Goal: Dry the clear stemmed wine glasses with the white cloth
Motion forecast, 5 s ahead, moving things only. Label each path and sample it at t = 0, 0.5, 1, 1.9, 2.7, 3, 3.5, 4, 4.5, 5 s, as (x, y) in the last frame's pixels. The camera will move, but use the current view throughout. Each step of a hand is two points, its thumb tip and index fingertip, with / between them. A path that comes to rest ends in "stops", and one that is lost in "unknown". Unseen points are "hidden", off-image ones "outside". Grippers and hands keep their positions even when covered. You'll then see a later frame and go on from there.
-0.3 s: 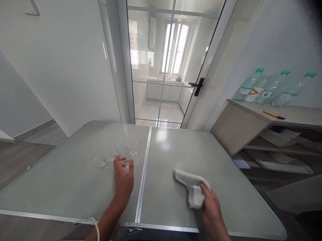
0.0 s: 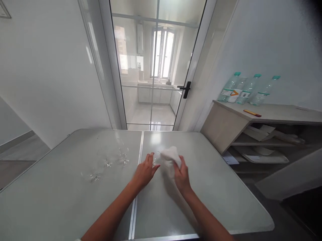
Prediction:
white cloth: (170, 158) (165, 166) (165, 167) (167, 166) (170, 162) (170, 163) (166, 165) stops
clear stemmed wine glass: (155, 159) (159, 165) (162, 167) (163, 163) (167, 159) (166, 161) (164, 163) stops
left hand: (159, 164)/(156, 154) (157, 170)/(161, 158) (161, 178)/(163, 164) (165, 173)/(162, 160) (162, 166)/(165, 157) (160, 166)/(162, 158) (157, 165)/(163, 158) (157, 166)/(163, 158) (159, 168)/(163, 159) (159, 168)/(163, 159)
right hand: (174, 162)/(172, 159) (165, 162)/(160, 152) (166, 177)/(162, 173) (168, 164)/(163, 161) (169, 159)/(168, 155) (169, 160)/(166, 153) (167, 171)/(163, 155) (167, 172)/(162, 156) (166, 172)/(163, 159) (166, 171)/(163, 159)

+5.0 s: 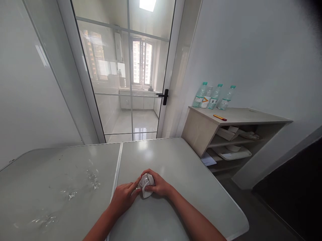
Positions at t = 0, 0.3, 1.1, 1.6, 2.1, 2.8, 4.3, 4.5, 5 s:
white cloth: (147, 185) (147, 184) (149, 180) (150, 181) (151, 185) (161, 163) (151, 188) (150, 190) (153, 172)
clear stemmed wine glass: (143, 183) (143, 183) (143, 180) (144, 180) (145, 186) (147, 175) (147, 189) (148, 188) (141, 178)
left hand: (138, 188)/(142, 176) (138, 188)/(142, 176) (141, 186)/(141, 175) (138, 188)/(143, 177) (145, 192)/(144, 181) (140, 184)/(137, 179) (144, 196)/(139, 196) (143, 194)/(140, 194) (137, 185)/(130, 185)
right hand: (145, 191)/(142, 177) (144, 190)/(143, 176) (147, 186)/(144, 173) (146, 183)/(143, 170) (147, 189)/(145, 177) (165, 160)/(164, 158) (150, 190)/(151, 193) (150, 188)/(152, 193) (150, 171)/(149, 169)

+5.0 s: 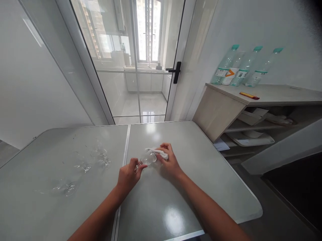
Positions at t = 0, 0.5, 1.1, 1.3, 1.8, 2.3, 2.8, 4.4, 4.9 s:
white cloth: (160, 154) (159, 163) (161, 153) (157, 162) (163, 155) (153, 170) (158, 160) (157, 154) (155, 158)
clear stemmed wine glass: (148, 159) (150, 166) (149, 160) (147, 163) (154, 159) (149, 168) (153, 162) (158, 167) (154, 162)
left hand: (144, 165)/(138, 165) (147, 170)/(143, 170) (147, 166)/(140, 166) (148, 167)/(140, 168) (150, 165)/(144, 171) (144, 171)/(146, 178) (146, 170)/(149, 174) (151, 174)/(145, 183) (145, 165)/(142, 175)
right hand: (158, 153)/(156, 151) (154, 170)/(150, 155) (161, 154)/(161, 145) (151, 168)/(149, 157) (158, 156)/(161, 150) (149, 172)/(146, 169) (161, 150)/(157, 156) (162, 151)/(160, 153) (161, 152)/(157, 158)

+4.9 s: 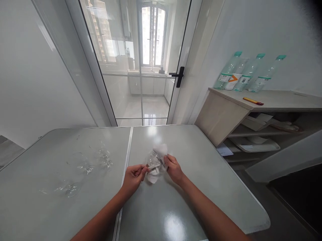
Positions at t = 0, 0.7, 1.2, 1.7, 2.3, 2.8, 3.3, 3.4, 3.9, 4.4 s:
white cloth: (157, 161) (157, 165) (159, 166) (160, 164) (154, 158) (155, 170) (158, 161) (158, 160) (156, 160) (153, 165)
clear stemmed wine glass: (156, 165) (156, 169) (156, 168) (156, 168) (153, 168) (160, 175) (151, 166) (151, 169) (149, 166) (149, 166)
left hand: (148, 168)/(144, 178) (151, 176)/(146, 186) (148, 176)/(148, 183) (152, 171)/(139, 177) (150, 171)/(141, 179) (152, 181)/(151, 187) (152, 171)/(148, 177) (152, 171)/(147, 179) (150, 170)/(145, 171) (147, 165)/(144, 157)
right hand: (163, 156)/(159, 161) (163, 163)/(156, 153) (163, 155)/(158, 157) (163, 161)/(157, 160) (156, 168)/(154, 165) (158, 167)/(155, 171) (158, 158)/(149, 160) (155, 162)/(149, 162) (151, 167)/(148, 163) (150, 172)/(150, 160)

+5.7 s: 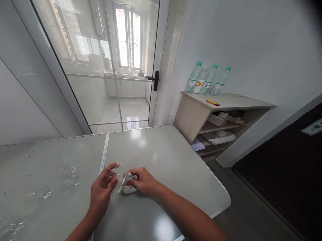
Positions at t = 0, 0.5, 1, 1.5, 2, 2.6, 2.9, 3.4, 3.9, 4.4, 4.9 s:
white cloth: (129, 183) (131, 173) (131, 184) (128, 189) (138, 165) (128, 185) (134, 183) (129, 177) (138, 170) (134, 177) (143, 157)
clear stemmed wine glass: (121, 175) (119, 177) (121, 178) (122, 178) (124, 176) (120, 178) (121, 180) (121, 174) (124, 175) (125, 175) (127, 171)
left hand: (118, 177)/(116, 165) (120, 180)/(116, 166) (117, 179)/(118, 165) (119, 181)/(120, 165) (116, 180)/(114, 164) (118, 181)/(118, 165) (115, 188)/(120, 167) (120, 176)/(118, 163) (119, 177)/(119, 164) (124, 181)/(121, 165) (120, 181)/(117, 166)
right hand: (125, 184)/(124, 182) (132, 169)/(128, 171) (127, 180)/(127, 184) (125, 190)/(126, 187) (141, 158)/(139, 158) (130, 185)/(127, 186) (130, 182)/(130, 186) (133, 179)/(128, 176) (135, 165)/(135, 171) (135, 177)/(130, 179) (142, 156)/(139, 153)

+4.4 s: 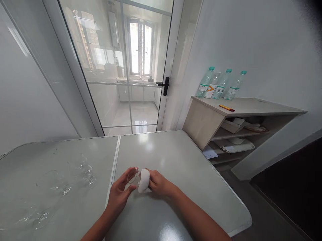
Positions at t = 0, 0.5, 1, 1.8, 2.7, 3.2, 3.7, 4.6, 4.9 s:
white cloth: (144, 180) (153, 161) (143, 170) (152, 164) hidden hidden hidden hidden hidden
clear stemmed wine glass: (136, 177) (138, 173) (143, 187) (138, 176) (129, 173) (131, 171) (153, 153) (156, 151) (155, 152)
left hand: (134, 183)/(132, 167) (131, 182)/(128, 168) (137, 194)/(144, 185) (132, 185)/(132, 172) (131, 176)/(126, 165) (133, 175)/(126, 161) (122, 173)/(121, 170) (93, 185)/(80, 182) (91, 179)/(85, 177)
right hand: (145, 180)/(140, 181) (153, 159)/(149, 157) (143, 173)/(143, 173) (153, 164)/(152, 164) (149, 197)/(133, 184) (147, 195)/(133, 184) (160, 177)/(152, 162) (163, 174)/(156, 162) (157, 171)/(151, 165)

